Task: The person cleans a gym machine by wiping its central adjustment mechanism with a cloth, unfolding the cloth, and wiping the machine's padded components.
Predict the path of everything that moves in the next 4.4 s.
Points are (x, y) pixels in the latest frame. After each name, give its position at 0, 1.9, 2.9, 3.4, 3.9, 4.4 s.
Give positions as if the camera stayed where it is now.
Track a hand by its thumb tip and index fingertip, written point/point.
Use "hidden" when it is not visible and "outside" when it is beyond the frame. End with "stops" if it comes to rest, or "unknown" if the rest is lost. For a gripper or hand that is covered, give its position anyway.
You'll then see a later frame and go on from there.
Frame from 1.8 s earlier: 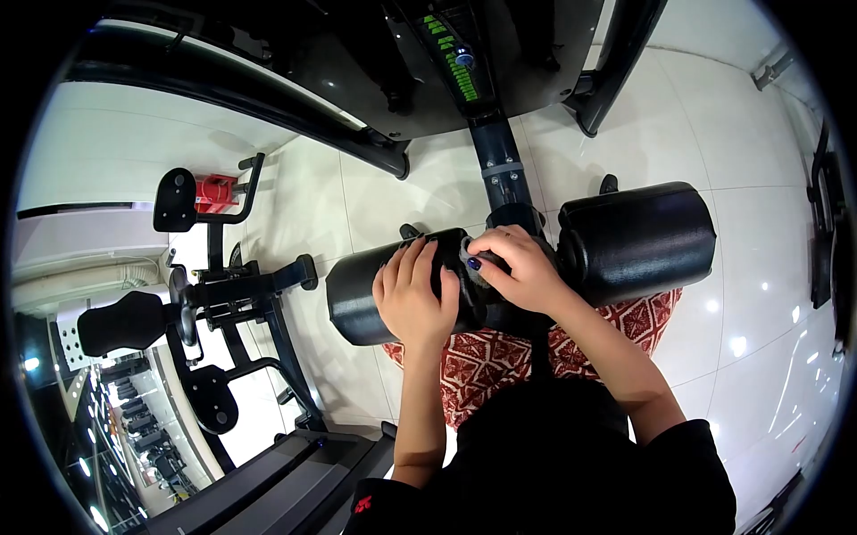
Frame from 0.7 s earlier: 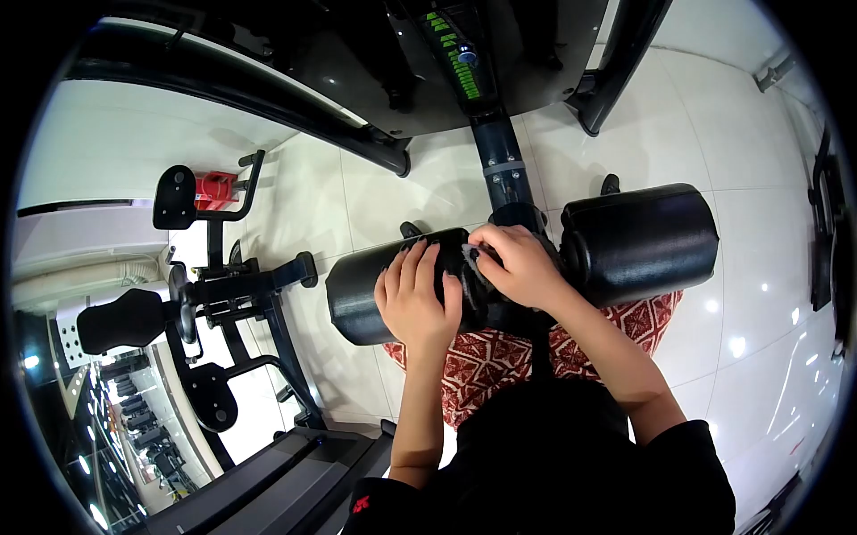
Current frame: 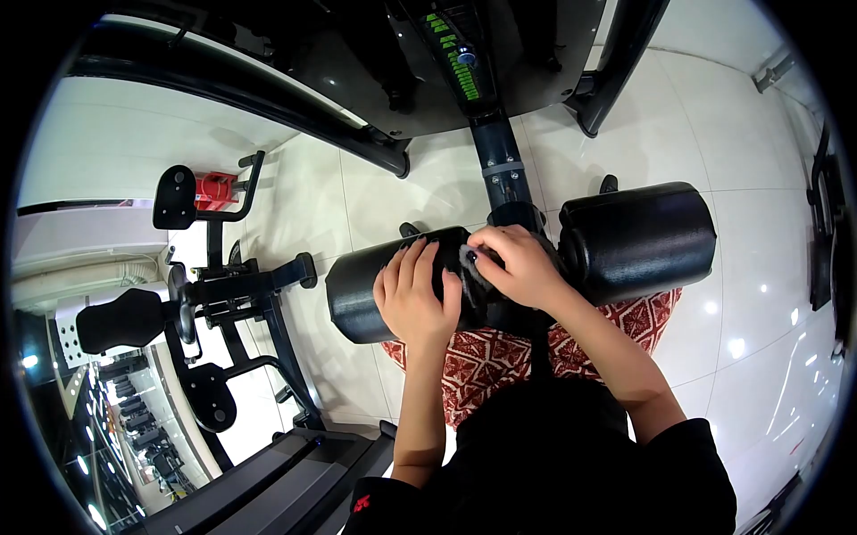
gray cleaning cloth: (473, 262) (480, 264) (474, 270) (478, 255) (486, 277) (480, 275)
right hand: (477, 260)/(474, 246) (482, 267)/(481, 256) (477, 270)/(475, 259) (479, 257)/(481, 246) (485, 281)/(486, 271) (480, 283)/(480, 271)

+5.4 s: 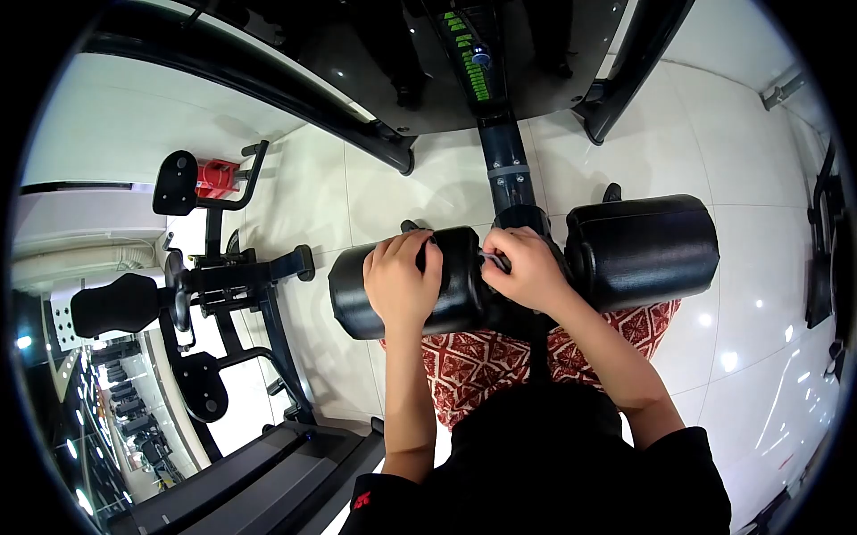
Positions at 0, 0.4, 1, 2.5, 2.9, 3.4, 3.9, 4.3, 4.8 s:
gray cleaning cloth: (490, 259) (486, 274) (493, 276) (484, 272) (485, 257) (492, 276) (487, 255) (494, 277) (486, 267)
right hand: (486, 262)/(493, 251) (486, 275)/(486, 264) (489, 283)/(491, 272) (484, 275)/(482, 264) (483, 253)/(481, 241) (487, 284)/(488, 271) (482, 256)/(483, 240) (489, 281)/(490, 270) (484, 267)/(479, 251)

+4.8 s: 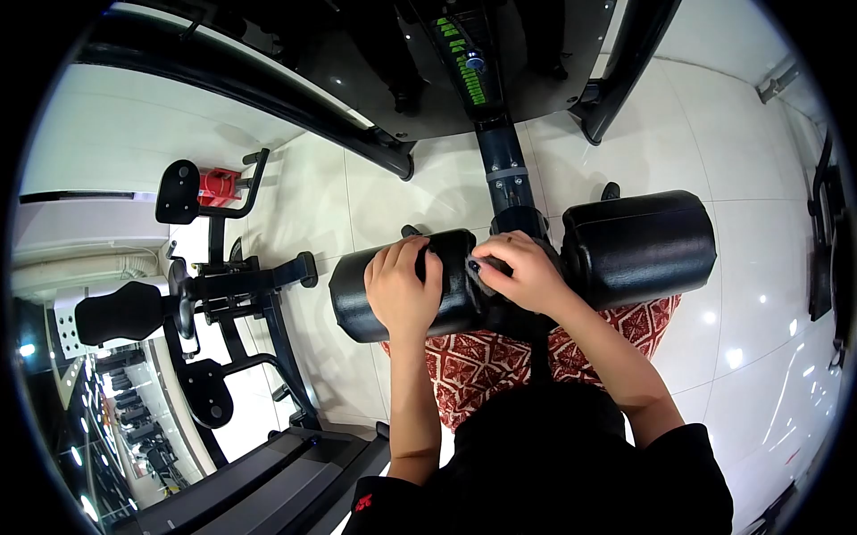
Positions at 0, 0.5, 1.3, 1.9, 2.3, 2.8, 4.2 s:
right hand: (481, 270)/(476, 254) (485, 285)/(486, 275) (481, 276)/(478, 264) (483, 261)/(484, 249) (480, 268)/(479, 257) (484, 258)/(484, 247) (481, 267)/(478, 254)

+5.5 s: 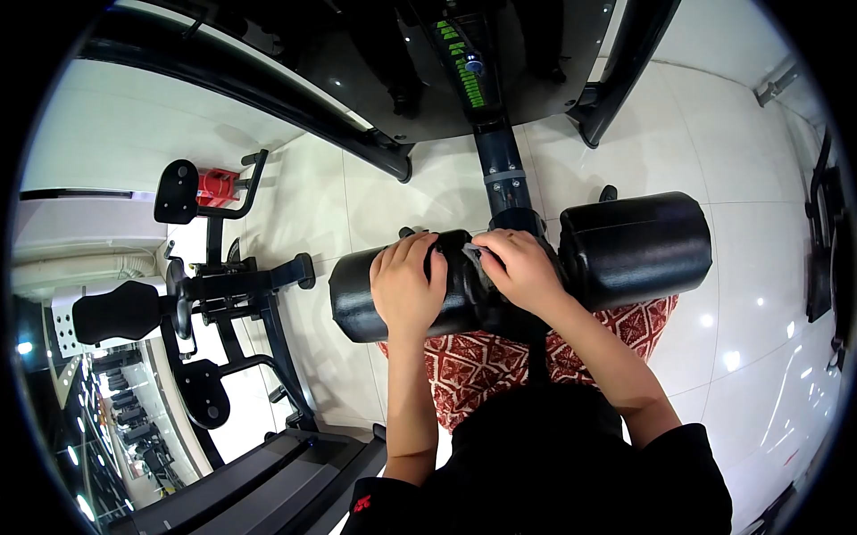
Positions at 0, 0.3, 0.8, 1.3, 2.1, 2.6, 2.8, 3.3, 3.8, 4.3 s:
gray cleaning cloth: (477, 258) (487, 271) (477, 267) (488, 273) (481, 263) (489, 278) (478, 269) (491, 270) (490, 267) (482, 261)
left hand: (436, 250)/(432, 237) (435, 250)/(431, 237) (434, 251)/(431, 237) (435, 251)/(431, 238) (433, 250)/(431, 235) (435, 250)/(432, 238) (434, 247)/(431, 237) (618, 470)/(630, 432) (511, 501)/(561, 474) (424, 265)/(414, 235)
right hand: (482, 260)/(478, 246) (485, 273)/(483, 261) (480, 270)/(478, 257) (487, 279)/(483, 267) (483, 256)/(477, 242) (484, 276)/(482, 265) (482, 265)/(481, 252) (484, 250)/(480, 237) stops

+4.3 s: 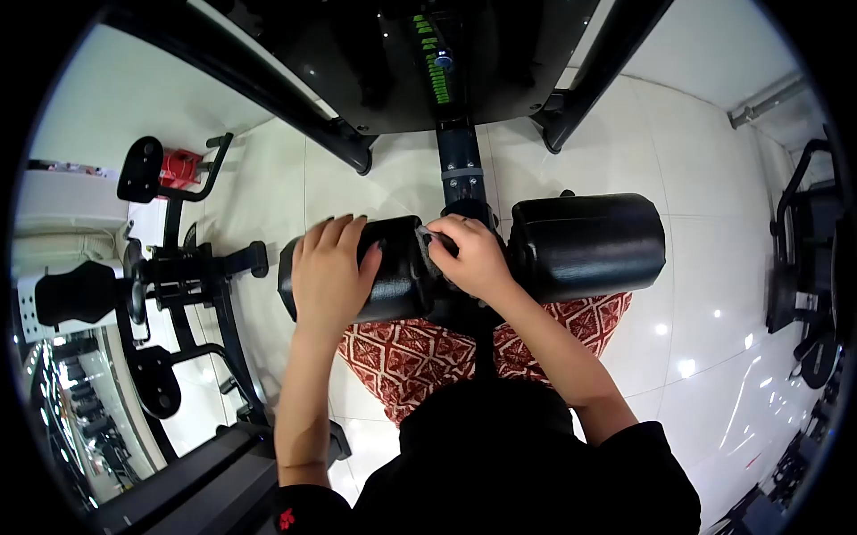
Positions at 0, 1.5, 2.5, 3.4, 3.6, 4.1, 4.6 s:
gray cleaning cloth: (431, 247) (431, 261) (430, 258) (459, 243) (457, 244) (440, 261) (430, 257)
left hand: (373, 246)/(366, 216) (385, 221)/(378, 214) (384, 226)/(377, 217) (384, 232)/(378, 223) (384, 231)/(377, 223) (384, 229)/(378, 222) (376, 264)/(372, 241)
right hand: (434, 240)/(432, 227) (432, 260)/(431, 250) (429, 255)/(430, 241) (433, 274)/(429, 265) (433, 271)/(429, 260) (435, 264)/(434, 251) (434, 252)/(433, 239)

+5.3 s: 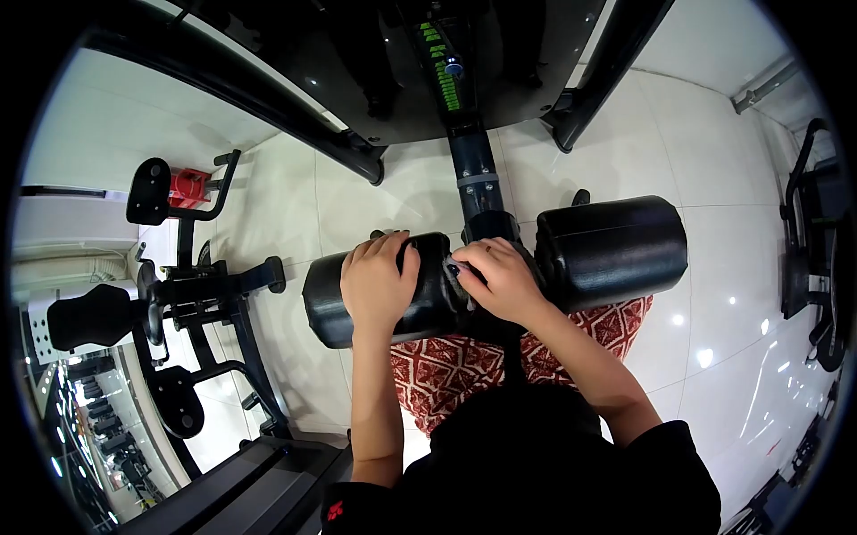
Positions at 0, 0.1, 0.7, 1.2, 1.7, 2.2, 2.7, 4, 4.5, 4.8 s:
gray cleaning cloth: (459, 276) (459, 275) (458, 277) (460, 273) (483, 283) (351, 265) (289, 243) (419, 209) (431, 169) (431, 175)
left hand: (409, 247)/(403, 235) (410, 254)/(403, 239) (409, 242)/(403, 237) (409, 252)/(403, 242) (434, 245)/(445, 236) (206, 225)/(213, 182) (177, 200)/(149, 165) (284, 195)/(366, 169) (286, 189)/(351, 139) (326, 194)/(348, 158)
right hand: (459, 272)/(457, 258) (458, 269)/(458, 256) (461, 275)/(459, 263) (460, 267)/(461, 252) (484, 255)/(474, 221) (449, 317)/(445, 263) (351, 296)/(341, 195) (447, 185)/(407, 106) (509, 139)/(493, 53) (501, 130)/(483, 49)

